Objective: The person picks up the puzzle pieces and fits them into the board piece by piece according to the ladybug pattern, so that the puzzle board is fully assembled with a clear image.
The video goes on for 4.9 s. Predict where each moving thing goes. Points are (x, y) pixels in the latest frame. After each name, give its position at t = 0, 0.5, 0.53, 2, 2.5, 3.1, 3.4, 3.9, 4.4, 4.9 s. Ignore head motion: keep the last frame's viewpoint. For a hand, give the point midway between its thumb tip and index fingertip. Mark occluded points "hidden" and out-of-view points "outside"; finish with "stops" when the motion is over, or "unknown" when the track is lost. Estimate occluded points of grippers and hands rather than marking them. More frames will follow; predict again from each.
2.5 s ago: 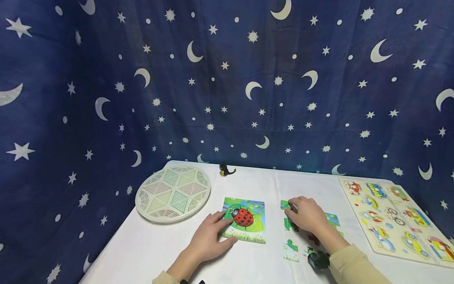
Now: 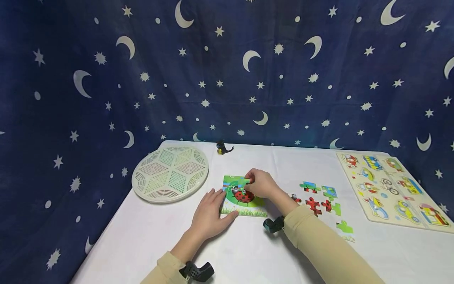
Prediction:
green and blue corner puzzle piece: (239, 181) (231, 181) stops
blue sky edge puzzle piece: (309, 186) (309, 186) (309, 186) (309, 186) (308, 183) (307, 185) (305, 181) (286, 176) (262, 183) (248, 180)
right hand: (247, 184) (238, 183) (238, 183) (312, 182) (313, 185) (314, 189) (309, 184) (289, 177) (268, 180) (256, 181)

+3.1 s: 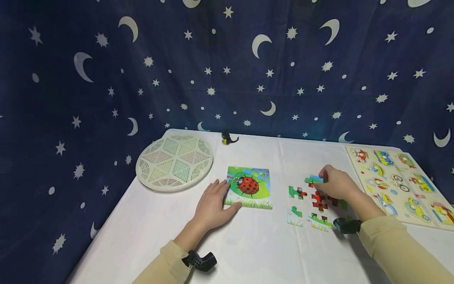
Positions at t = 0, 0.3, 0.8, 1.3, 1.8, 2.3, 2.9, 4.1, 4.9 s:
blue sky edge puzzle piece: (314, 180) (312, 176) (292, 170) (268, 176) (253, 173) (249, 173) stops
right hand: (321, 184) (315, 179) (296, 171) (274, 174) (261, 174) (255, 173) (252, 175) (262, 173) (309, 176)

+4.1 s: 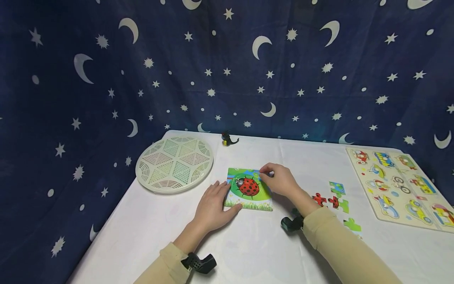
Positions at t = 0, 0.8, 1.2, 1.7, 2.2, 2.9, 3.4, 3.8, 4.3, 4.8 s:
blue leafy corner puzzle piece: (337, 189) (337, 189) (337, 189) (337, 188) (339, 187) (326, 182) (313, 180) (301, 178) (284, 178) (267, 177)
right hand: (262, 174) (309, 177) (330, 183) (342, 190) (343, 189) (332, 181) (318, 179) (305, 177) (287, 176) (271, 176)

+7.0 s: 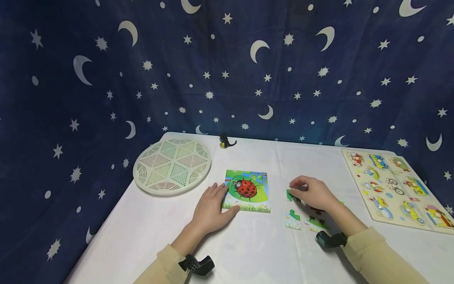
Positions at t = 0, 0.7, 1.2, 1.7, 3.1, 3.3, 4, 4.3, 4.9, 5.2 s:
green puzzle piece with ladybug head: (292, 195) (294, 195) (290, 191) (278, 191) (235, 186) stops
right hand: (291, 190) (299, 199) (294, 196) (282, 194) (243, 190) (241, 189) (238, 190) (236, 190) (255, 191) (278, 194)

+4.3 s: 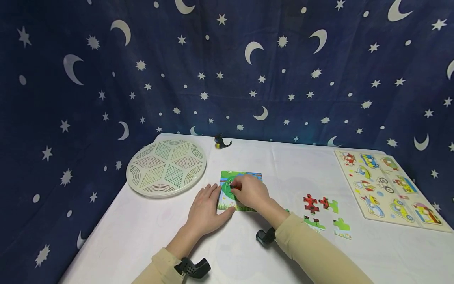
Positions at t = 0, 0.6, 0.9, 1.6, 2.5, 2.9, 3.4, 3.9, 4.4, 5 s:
right hand: (233, 190) (251, 191) (274, 194) (309, 201) (313, 205) stops

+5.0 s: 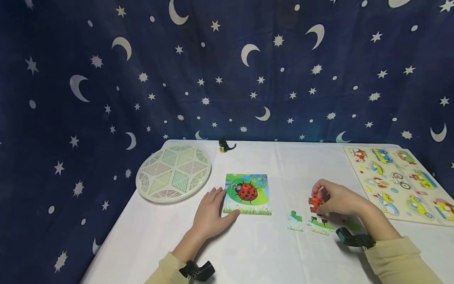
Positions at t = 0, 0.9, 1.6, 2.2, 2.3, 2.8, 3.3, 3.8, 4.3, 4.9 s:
red spotted puzzle piece: (316, 203) (250, 188) (245, 191) stops
red and light green puzzle piece: hidden (336, 203) (336, 203) (336, 203) (336, 203) (336, 203) (336, 203) (337, 203) (338, 205) (296, 197)
right hand: (317, 205) (252, 186) (243, 193) (261, 187) (268, 189) (299, 193) (334, 199) (346, 207) (348, 207) (301, 202)

